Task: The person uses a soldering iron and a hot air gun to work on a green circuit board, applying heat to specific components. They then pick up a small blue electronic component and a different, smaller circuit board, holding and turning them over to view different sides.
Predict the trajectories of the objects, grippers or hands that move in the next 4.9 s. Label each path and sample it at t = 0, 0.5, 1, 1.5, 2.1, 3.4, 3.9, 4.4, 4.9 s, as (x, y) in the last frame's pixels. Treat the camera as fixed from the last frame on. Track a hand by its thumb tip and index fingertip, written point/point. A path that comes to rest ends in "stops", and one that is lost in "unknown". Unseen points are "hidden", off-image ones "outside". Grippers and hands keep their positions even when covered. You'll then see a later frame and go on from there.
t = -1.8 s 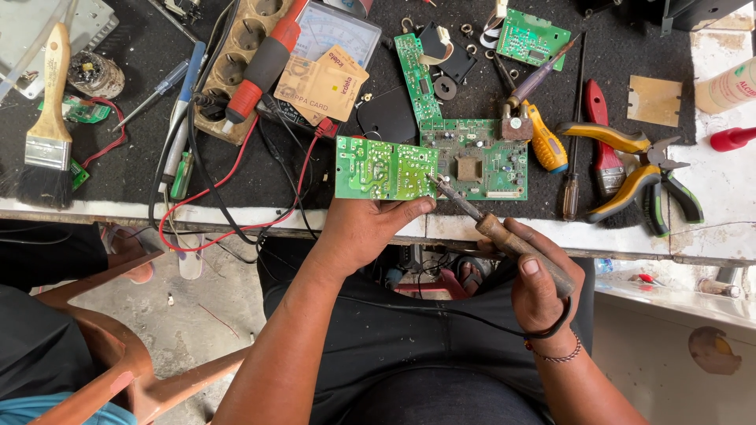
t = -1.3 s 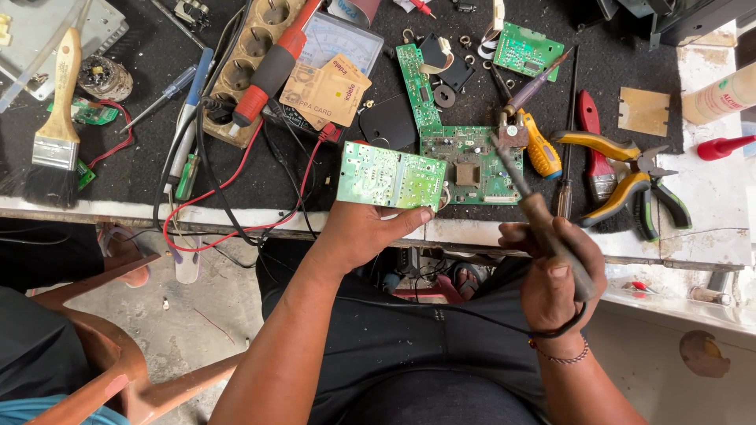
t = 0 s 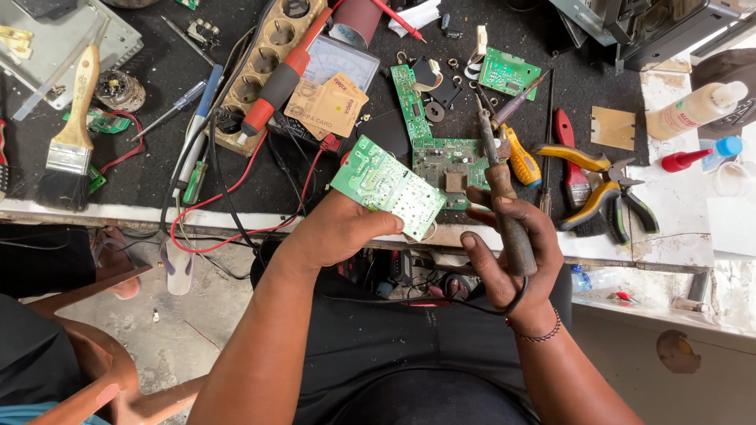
wooden-handled soldering iron: (502, 189) (479, 187) (481, 203) (473, 205) (464, 211) (470, 206) (473, 214) (540, 177) (511, 144)
green circuit board with tan component side: (387, 189) (411, 204) (408, 225) (402, 226) (393, 236) (397, 228) (394, 243) (461, 175) (451, 146)
left hand: (401, 223)/(414, 191) (425, 248)/(432, 203) (427, 266)/(430, 224) (428, 258)/(429, 221) (422, 253)/(424, 217) (409, 267)/(407, 224) (403, 258)/(399, 220) (390, 238)/(385, 218) (400, 240)/(388, 219)
right hand: (465, 236)/(498, 205) (429, 254)/(480, 197) (435, 277)/(483, 216) (425, 279)/(469, 219) (423, 288)/(464, 228) (424, 284)/(466, 223) (423, 300)/(471, 235) (471, 235)/(538, 192) (453, 185)/(500, 154)

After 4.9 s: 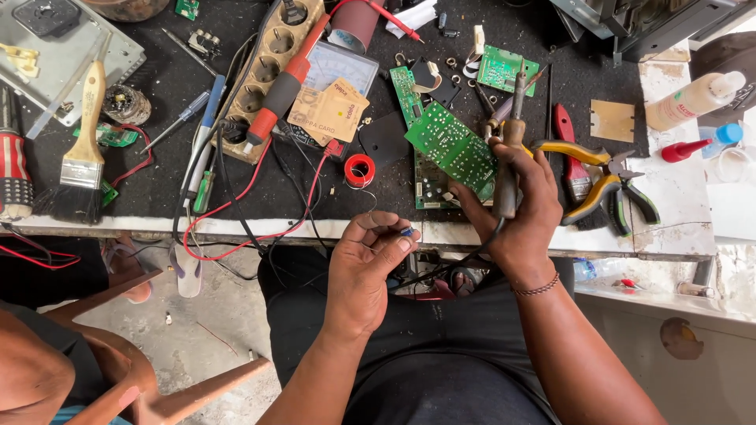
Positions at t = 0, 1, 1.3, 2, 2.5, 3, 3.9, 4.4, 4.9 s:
wooden-handled soldering iron: (512, 144) (471, 227) (480, 226) (488, 244) (486, 245) (488, 248) (488, 246) stops
small blue capacitor: (405, 233) (431, 250) (437, 248) (443, 267) stops
left hand: (406, 241)/(394, 220) (426, 253)/(416, 230) (423, 251)/(415, 219) (441, 280)/(451, 255) (432, 276)/(442, 259) (433, 279)/(444, 262) (431, 280)/(441, 260) (431, 279)/(436, 256) (435, 279)/(435, 259)
right hand: (456, 186)/(501, 155) (444, 266)/(471, 246) (450, 263)/(477, 243) (464, 287)/(491, 272) (461, 290)/(489, 276) (460, 293)/(489, 278) (465, 286)/(496, 270) (459, 288)/(500, 267) (458, 284)/(493, 267)

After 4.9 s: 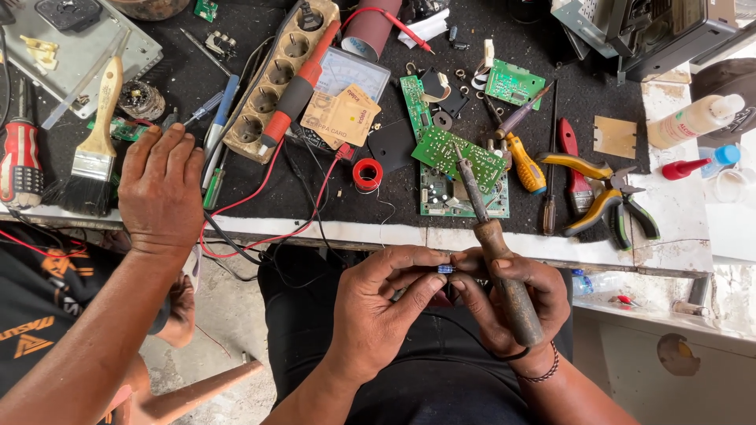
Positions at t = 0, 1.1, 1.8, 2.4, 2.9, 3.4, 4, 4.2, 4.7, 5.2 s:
wooden-handled soldering iron: (494, 244) (495, 245) (518, 192) (537, 163) (549, 145) (542, 191) (344, 226) (83, 120) outside outside
small blue capacitor: (444, 269) (446, 269) (453, 198) hidden hidden hidden hidden hidden hidden hidden
left hand: (442, 280)/(442, 260) (442, 278)/(444, 260) (449, 203)/(455, 188) outside outside (485, 296)/(477, 248) (338, 328)/(331, 275) (120, 220)/(134, 199) outside (143, 4)/(122, 12)
right hand: (463, 287)/(498, 270) (467, 287)/(501, 271) (487, 243)/(517, 218) unknown

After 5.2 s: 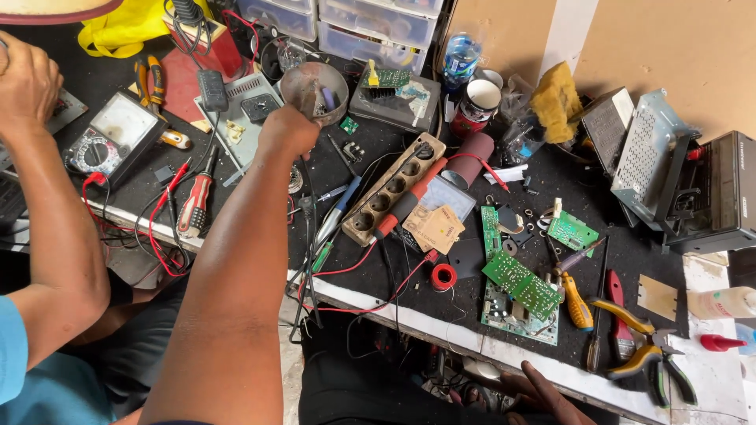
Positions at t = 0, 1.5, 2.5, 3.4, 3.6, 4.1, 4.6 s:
wooden-handled soldering iron: (304, 109) (339, 124) stops
green circuit board with tan component side: (522, 284) (565, 311) (515, 310) stops
left hand: (317, 124)/(298, 123) (486, 338)/(493, 322) (497, 316)/(495, 274) (503, 324)/(511, 306) (503, 323)/(510, 307) (504, 322)/(511, 308) (504, 323)/(501, 273)
right hand: outside/(524, 362) (590, 341)/(582, 319) (548, 323)/(557, 297) (552, 324)/(560, 297) (553, 328)/(561, 296) (547, 337)/(559, 298) (546, 337)/(559, 297)

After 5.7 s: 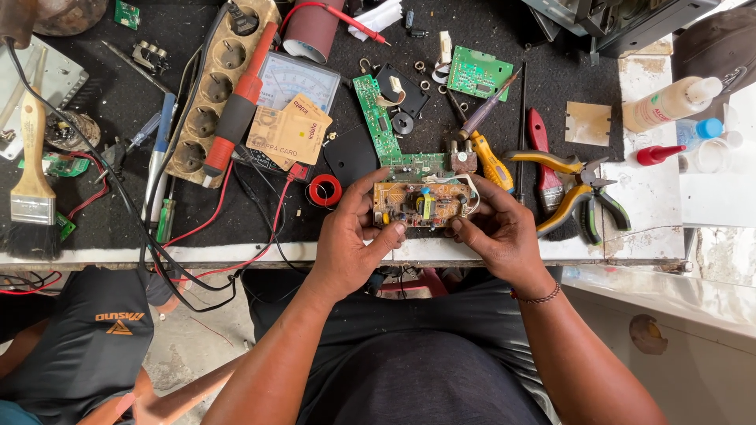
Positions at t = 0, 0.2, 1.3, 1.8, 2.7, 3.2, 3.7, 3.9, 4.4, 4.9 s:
right hand: (456, 223)/(466, 176) (455, 223)/(464, 177) (458, 221)/(465, 175) (455, 220)/(462, 174) (458, 213)/(468, 164) (458, 215)/(467, 168) (457, 217)/(466, 169) (458, 218)/(466, 170) (456, 218)/(465, 170) (449, 225)/(455, 200)

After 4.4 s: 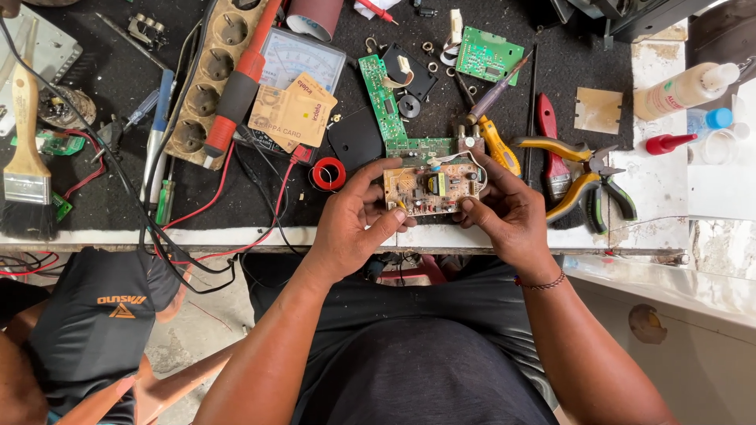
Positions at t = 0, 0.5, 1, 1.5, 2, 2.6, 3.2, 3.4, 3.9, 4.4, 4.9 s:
left hand: (403, 216)/(400, 160) (408, 212)/(394, 161) (410, 219)/(399, 176) (410, 218)/(398, 176) (410, 223)/(384, 156) (415, 222)/(394, 168) (413, 218)/(397, 177) (412, 218)/(399, 182) (399, 211)/(399, 181) (393, 214)/(395, 175) (384, 197)/(404, 183)
right hand: (464, 204)/(474, 155) (456, 212)/(462, 186) (458, 205)/(462, 185) (457, 204)/(462, 185) (459, 205)/(480, 151) (466, 205)/(482, 157) (458, 210)/(481, 157) (457, 211)/(478, 158) (458, 208)/(477, 158) (460, 202)/(472, 157) (465, 194)/(467, 166)

